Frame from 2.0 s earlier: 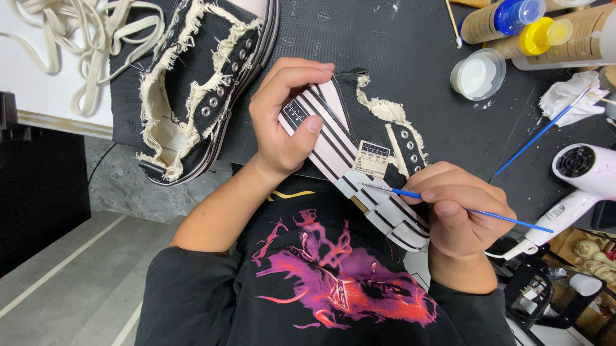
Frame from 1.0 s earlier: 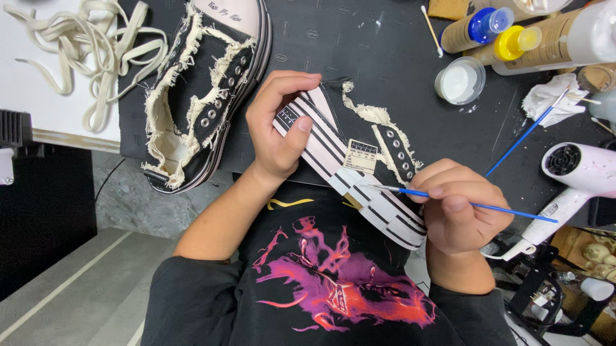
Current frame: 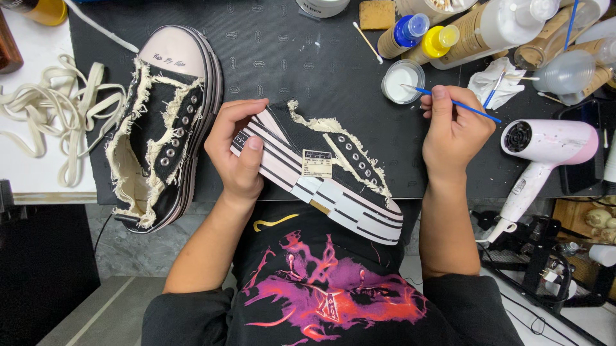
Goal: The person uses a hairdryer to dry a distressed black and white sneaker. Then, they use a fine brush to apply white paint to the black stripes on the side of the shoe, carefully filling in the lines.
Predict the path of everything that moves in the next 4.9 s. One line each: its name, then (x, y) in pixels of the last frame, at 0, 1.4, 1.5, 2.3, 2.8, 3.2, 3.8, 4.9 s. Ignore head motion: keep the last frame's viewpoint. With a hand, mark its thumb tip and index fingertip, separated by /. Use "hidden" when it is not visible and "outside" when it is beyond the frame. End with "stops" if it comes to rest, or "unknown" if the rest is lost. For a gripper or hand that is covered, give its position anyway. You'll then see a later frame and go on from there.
black frayed sneaker with striped sole: (316, 169) (302, 168) stops
fine blue paintbrush: (450, 102) (381, 188) (381, 188) (384, 190) (393, 193) (388, 191) (395, 194) (388, 203)
right hand: (440, 76)/(433, 83) (377, 190)/(370, 182) (376, 190)/(369, 183) (377, 190)/(372, 185) (388, 191)/(380, 188) (378, 189)/(373, 187) (385, 194)/(378, 190) (379, 209)/(380, 198)

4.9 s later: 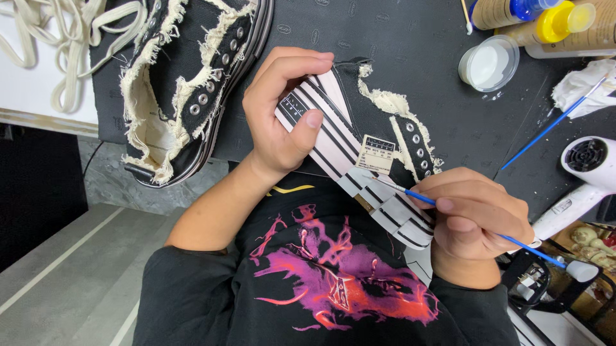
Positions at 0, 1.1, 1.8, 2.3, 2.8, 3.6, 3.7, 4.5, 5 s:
fine blue paintbrush: (465, 217) (460, 224) (464, 224) (466, 222) (460, 219) (460, 221) (464, 223) (461, 224) (445, 229)
right hand: (458, 225)/(448, 205) (450, 233)/(442, 208) (450, 228)/(441, 208) (453, 226)/(445, 207) (442, 223)/(436, 205) (441, 224)/(433, 206) (443, 227)/(435, 208) (446, 229)/(437, 207) (423, 229)/(418, 208)

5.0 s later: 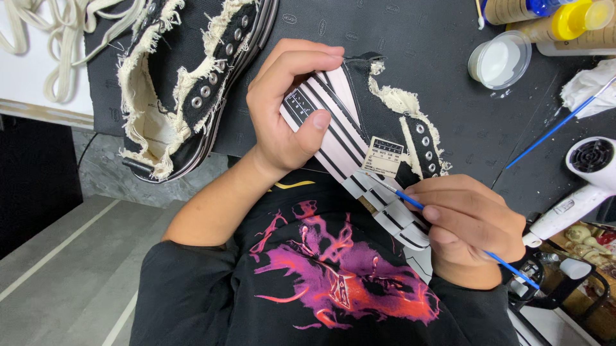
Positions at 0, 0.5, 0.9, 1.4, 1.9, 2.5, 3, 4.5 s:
black frayed sneaker with striped sole: (372, 149) (371, 149) (371, 149) (372, 149) (373, 150) (383, 158) (385, 156) (383, 153)
fine blue paintbrush: (455, 229) (447, 237) (443, 238) (450, 229) (458, 223) (465, 221) (494, 227) (516, 217)
right hand: (433, 229)/(427, 206) (425, 231)/(428, 214) (418, 231)/(421, 217) (428, 229)/(425, 207) (438, 225)/(432, 205) (440, 215)/(433, 200) (476, 220)/(465, 203) (509, 217)/(489, 194)

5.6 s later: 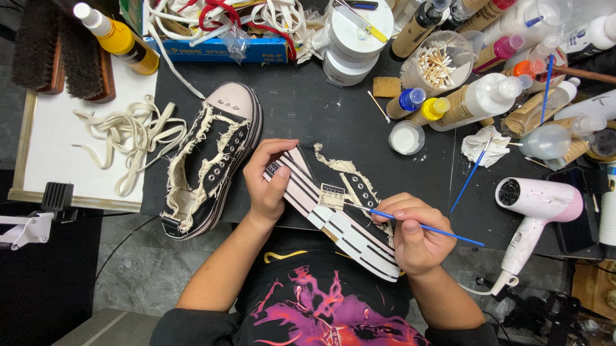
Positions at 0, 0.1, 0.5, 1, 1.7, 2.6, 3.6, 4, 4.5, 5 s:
fine blue paintbrush: (413, 222) (413, 223) (411, 224) (398, 229) (395, 227) (397, 230) (394, 227) (395, 228) (398, 229) (443, 208)
right hand: (408, 223)/(398, 215) (408, 224)/(398, 216) (407, 230)/(399, 218) (391, 230)/(384, 224) (388, 228)/(384, 223) (388, 228)/(383, 225) (381, 227)/(378, 222) (384, 227)/(380, 223) (389, 229)/(383, 224) (459, 210)/(444, 203)

